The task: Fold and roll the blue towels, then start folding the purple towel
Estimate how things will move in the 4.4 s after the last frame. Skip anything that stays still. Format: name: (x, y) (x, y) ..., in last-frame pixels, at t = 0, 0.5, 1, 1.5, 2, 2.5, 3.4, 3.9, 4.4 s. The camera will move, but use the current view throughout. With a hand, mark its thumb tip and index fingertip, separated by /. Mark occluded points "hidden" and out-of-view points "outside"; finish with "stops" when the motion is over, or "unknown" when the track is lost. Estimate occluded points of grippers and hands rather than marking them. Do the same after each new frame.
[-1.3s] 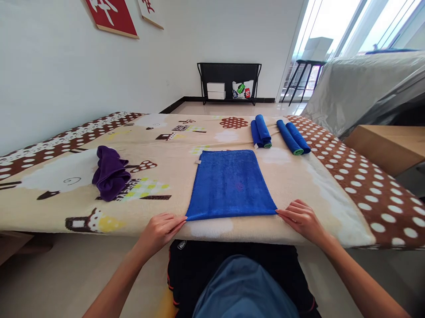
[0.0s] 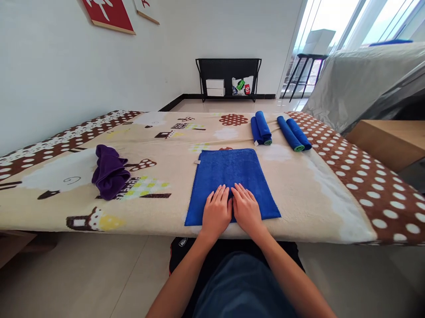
left hand: (229, 200)/(231, 189) (205, 219)/(205, 201) (205, 205)/(214, 191) (221, 198)/(219, 185) (222, 183)/(224, 171) (211, 170)/(208, 162) (213, 159)/(208, 153) (225, 181)/(226, 171) (206, 225)/(216, 210)
right hand: (235, 198)/(231, 188) (263, 214)/(259, 198) (257, 203)/(250, 192) (247, 193)/(244, 183) (234, 182)/(229, 174) (249, 166)/(249, 160) (250, 157)/(249, 151) (240, 178)/(236, 169) (273, 221)/(260, 211)

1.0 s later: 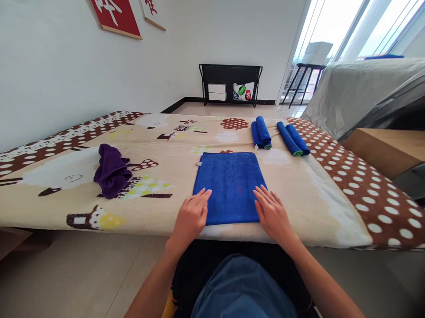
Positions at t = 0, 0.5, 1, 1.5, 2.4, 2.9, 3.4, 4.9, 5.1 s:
left hand: (205, 206)/(215, 192) (221, 199)/(219, 187) (223, 185)/(225, 174) (212, 172)/(209, 164) (214, 162)/(209, 156) (226, 184)/(226, 174) (206, 226)/(217, 211) (184, 228)/(194, 223) (185, 225)/(193, 220)
right hand: (257, 205)/(250, 194) (247, 196)/(245, 186) (234, 184)/(230, 176) (249, 169)/(249, 164) (250, 161)/(249, 155) (240, 181)/(237, 172) (272, 223)/(259, 213) (281, 220)/(273, 218) (280, 219)/(273, 217)

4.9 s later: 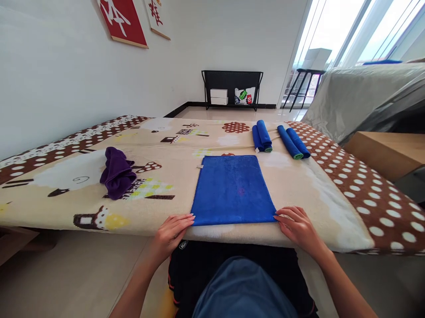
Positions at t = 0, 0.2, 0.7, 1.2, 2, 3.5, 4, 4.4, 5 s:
left hand: (187, 228)/(196, 223) (187, 225)/(195, 220) (188, 220)/(192, 219) (190, 213)/(191, 210) (188, 216)/(191, 214) (205, 209)/(200, 213) (204, 218)/(214, 207) (229, 224)/(236, 208) (230, 217)/(231, 202)
right hand: (282, 221)/(274, 219) (281, 220)/(274, 218) (274, 213)/(272, 211) (272, 207)/(272, 208) (277, 216)/(276, 217) (262, 209)/(267, 208) (253, 220)/(246, 208) (236, 226)/(234, 209) (237, 220)/(236, 203)

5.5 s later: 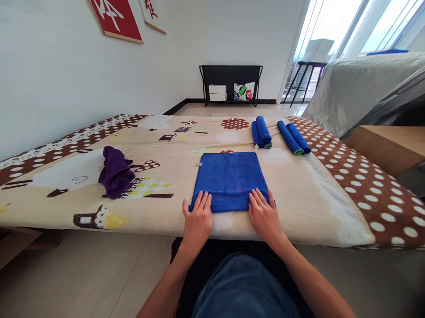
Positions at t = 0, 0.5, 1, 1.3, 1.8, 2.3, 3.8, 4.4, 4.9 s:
left hand: (211, 208)/(217, 194) (201, 207)/(204, 194) (190, 206)/(190, 201) (188, 213)/(194, 207) (193, 214)/(202, 207) (192, 216)/(199, 215) (229, 214)/(238, 206) (225, 215)/(233, 203) (213, 207)/(218, 196)
right hand: (249, 206)/(245, 195) (264, 205)/(258, 193) (273, 205)/(266, 201) (278, 212)/(267, 204) (276, 208)/(267, 204) (278, 210)/(272, 210) (247, 213)/(237, 207) (250, 212)/(242, 203) (259, 204)/(254, 196)

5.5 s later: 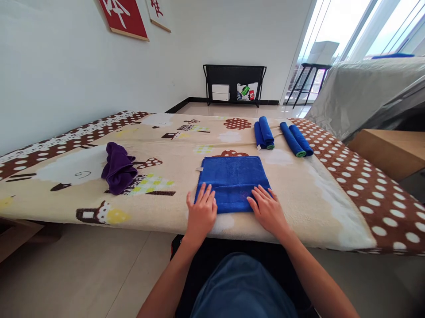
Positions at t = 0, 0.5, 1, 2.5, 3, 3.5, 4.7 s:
left hand: (217, 202)/(221, 192) (212, 194)/(213, 186) (219, 190)/(220, 182) (227, 201)/(236, 193) (210, 200)/(215, 191) (219, 196)/(217, 186) (203, 204)/(212, 196)
right hand: (248, 201)/(247, 194) (262, 192)/(261, 187) (256, 186)/(256, 183) (251, 203)/(237, 195) (261, 199)/(254, 192) (255, 194)/(255, 186) (268, 202)/(259, 194)

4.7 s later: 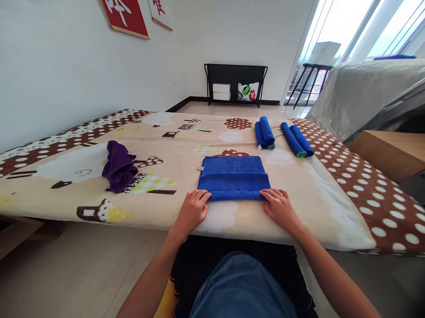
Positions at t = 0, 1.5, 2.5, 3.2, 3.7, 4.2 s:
left hand: (204, 203)/(213, 195) (211, 199)/(213, 191) (235, 192)/(237, 185) (236, 191)/(239, 184) (214, 187)/(215, 180) (216, 183)/(217, 176)
right hand: (268, 201)/(259, 194) (260, 197)/(257, 189) (240, 191)/(237, 187) (239, 189)/(236, 185) (255, 185)/(254, 181) (255, 181)/(253, 176)

